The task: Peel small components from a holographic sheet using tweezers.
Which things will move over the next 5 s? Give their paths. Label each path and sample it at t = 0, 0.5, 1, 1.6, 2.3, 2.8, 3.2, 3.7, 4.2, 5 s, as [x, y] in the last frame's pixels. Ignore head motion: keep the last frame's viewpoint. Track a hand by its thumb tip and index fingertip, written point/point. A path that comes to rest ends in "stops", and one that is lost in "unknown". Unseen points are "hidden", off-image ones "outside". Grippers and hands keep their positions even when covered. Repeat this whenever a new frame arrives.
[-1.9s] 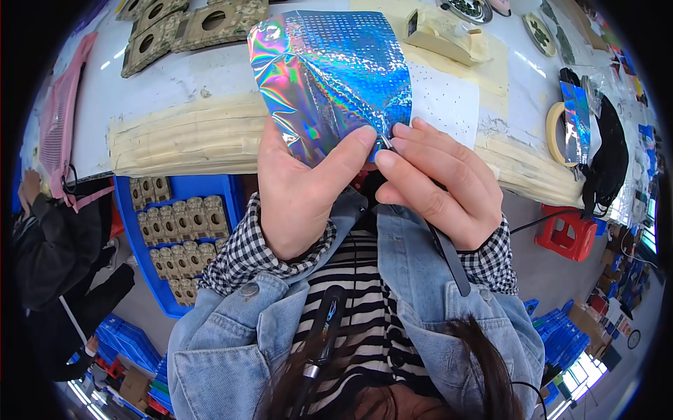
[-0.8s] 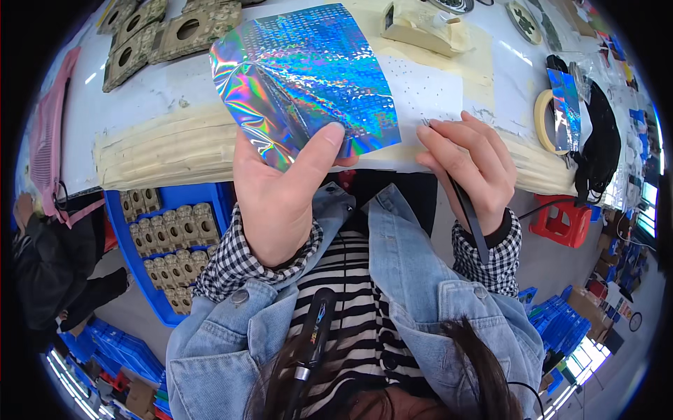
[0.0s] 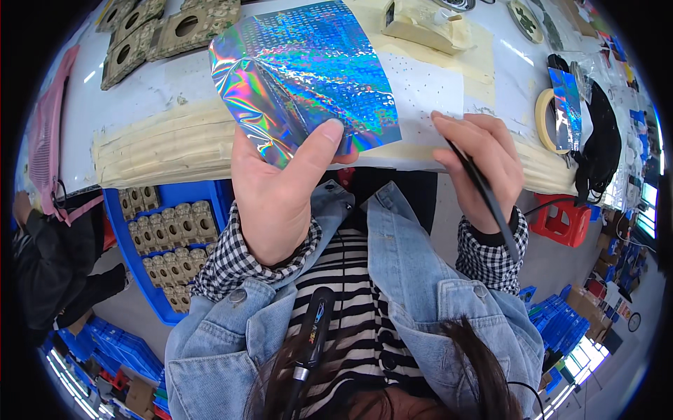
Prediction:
black tweezers: [481, 186] [442, 214] [430, 211] [438, 208] [420, 223] [418, 224] [454, 211] [448, 189] [447, 189] [449, 204]
left hand: [329, 126]/[314, 85] [339, 126]/[321, 87] [345, 132]/[321, 87] [345, 133]/[316, 83] [341, 130]/[312, 81] [339, 131]/[311, 81] [329, 125]/[311, 84] [327, 125]/[310, 87] unknown
right hand: [432, 152]/[444, 122] [376, 199]/[381, 156] [366, 193]/[367, 145] [372, 192]/[368, 142] [357, 194]/[358, 152] [357, 196]/[358, 153] [393, 181]/[400, 143] [415, 151]/[417, 124] [411, 154]/[415, 125] [382, 207]/[384, 140]

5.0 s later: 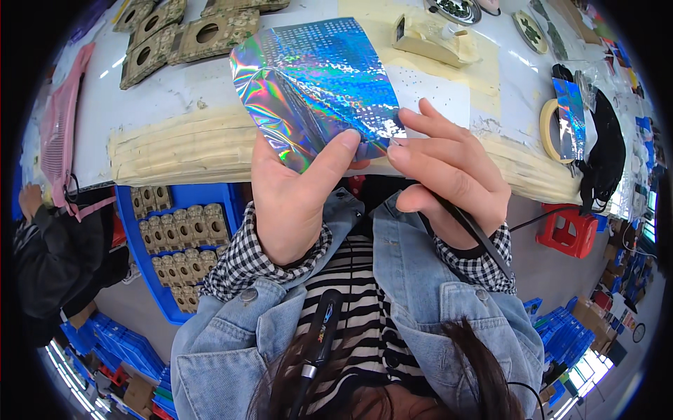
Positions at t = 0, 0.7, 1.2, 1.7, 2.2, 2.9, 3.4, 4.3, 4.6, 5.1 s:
black tweezers: [454, 210] [452, 197] [454, 187] [447, 206] [445, 210] [442, 217] [460, 212] [451, 207] [462, 208] [464, 216]
left hand: [343, 130]/[331, 94] [351, 138]/[343, 96] [351, 138]/[343, 97] [357, 134]/[337, 97] [353, 137]/[331, 93] [356, 139]/[334, 96] [344, 133]/[326, 98] [342, 131]/[327, 95] [342, 129]/[327, 94] [352, 141]/[343, 105]
right hand: [392, 212]/[395, 149] [393, 198]/[392, 143] [390, 175]/[390, 136] [383, 181]/[381, 140] unknown

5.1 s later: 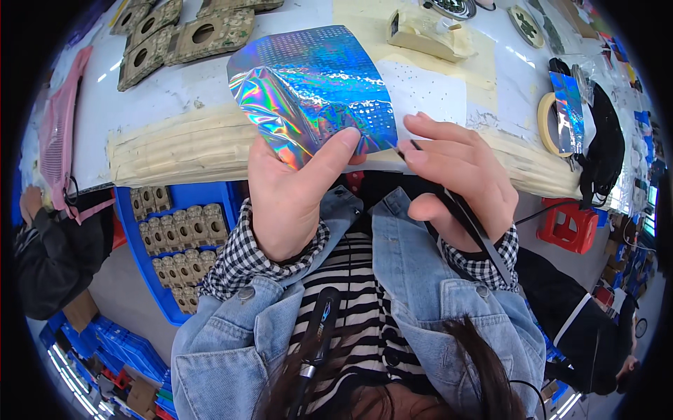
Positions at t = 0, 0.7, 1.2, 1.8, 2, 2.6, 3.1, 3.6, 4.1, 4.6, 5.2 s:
holographic sheet: [312, 94] [295, 85] [303, 87] [304, 89] stops
black tweezers: [462, 209] [445, 196] [442, 200] [440, 205] [425, 215] [425, 221] [425, 220] [424, 219] [458, 219] [447, 212] [479, 187]
left hand: [348, 137]/[338, 102] [347, 137]/[340, 106] [349, 133]/[346, 114] [354, 131]/[346, 109] [353, 129]/[346, 109] [351, 128]/[342, 103] [351, 131]/[341, 103] [350, 133]/[343, 104] [344, 132]/[336, 108] stops
right hand: [397, 214]/[412, 153] [385, 194]/[398, 142] [378, 191]/[390, 147] [381, 186]/[390, 142] [374, 185]/[383, 148] [373, 189]/[379, 156] [373, 190]/[382, 155] [373, 192]/[377, 159] [401, 193]/[411, 157] [417, 182]/[417, 155] [421, 186]/[425, 145]

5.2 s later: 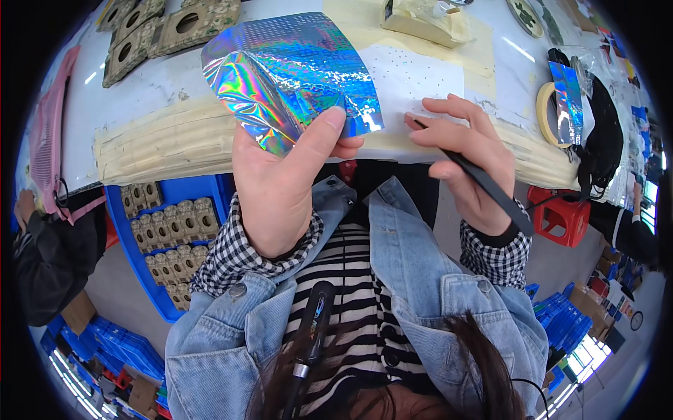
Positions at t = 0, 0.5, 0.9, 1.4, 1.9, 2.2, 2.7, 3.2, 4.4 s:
black tweezers: [478, 176] [498, 184] [448, 195] [437, 190] [428, 207] [420, 212] [463, 188] [475, 172] [494, 151]
left hand: [333, 116]/[324, 91] [335, 116]/[327, 94] [339, 118]/[335, 97] [339, 118]/[334, 94] [344, 116]/[338, 92] [342, 117]/[336, 90] [333, 116]/[325, 93] stops
right hand: [418, 175]/[421, 132] [460, 214]/[445, 141] [383, 196]/[387, 126] [377, 189]/[376, 128] [370, 189]/[370, 137] [367, 187]/[369, 143] [414, 163]/[424, 126] [425, 152]/[434, 116] [439, 138]/[442, 104]

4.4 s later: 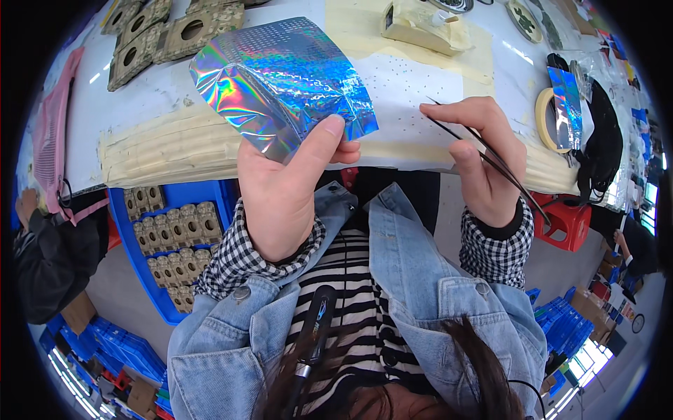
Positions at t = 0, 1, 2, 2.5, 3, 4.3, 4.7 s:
holographic sheet: [285, 87] [297, 78] [302, 73] [306, 75] [309, 76] [314, 60] [304, 60]
black tweezers: [491, 159] [556, 177] [516, 120] [516, 120] [516, 120] [516, 120] [562, 139]
left hand: [331, 123]/[326, 100] [328, 119]/[317, 94] [343, 118]/[334, 92] [350, 114]/[346, 100] [350, 110]/[344, 95] [353, 116]/[346, 87] [345, 101]/[338, 73]
right hand: [438, 146]/[441, 112] [552, 133]/[548, 129] [536, 126]/[539, 85] [420, 222]/[436, 226] [382, 101]/[383, 88] [520, 123]/[512, 98] [543, 134]/[548, 114]

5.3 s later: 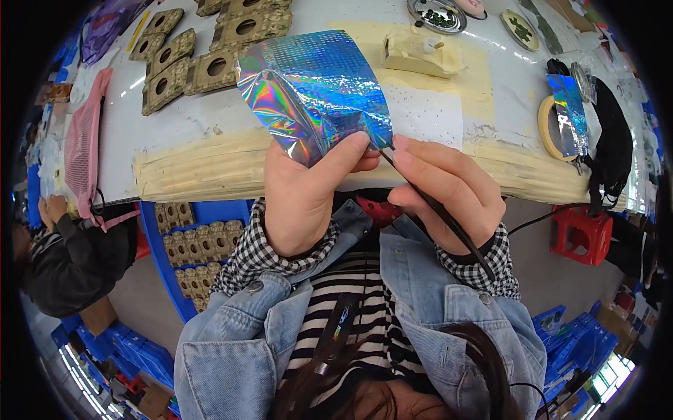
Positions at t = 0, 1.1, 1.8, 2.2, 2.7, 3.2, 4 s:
black tweezers: [441, 211] [423, 229] [434, 227] [438, 221] [432, 227] [432, 231] hidden
right hand: [393, 197]/[400, 152] [385, 189]/[388, 161] [388, 194]/[387, 163] [392, 195]/[391, 163] stops

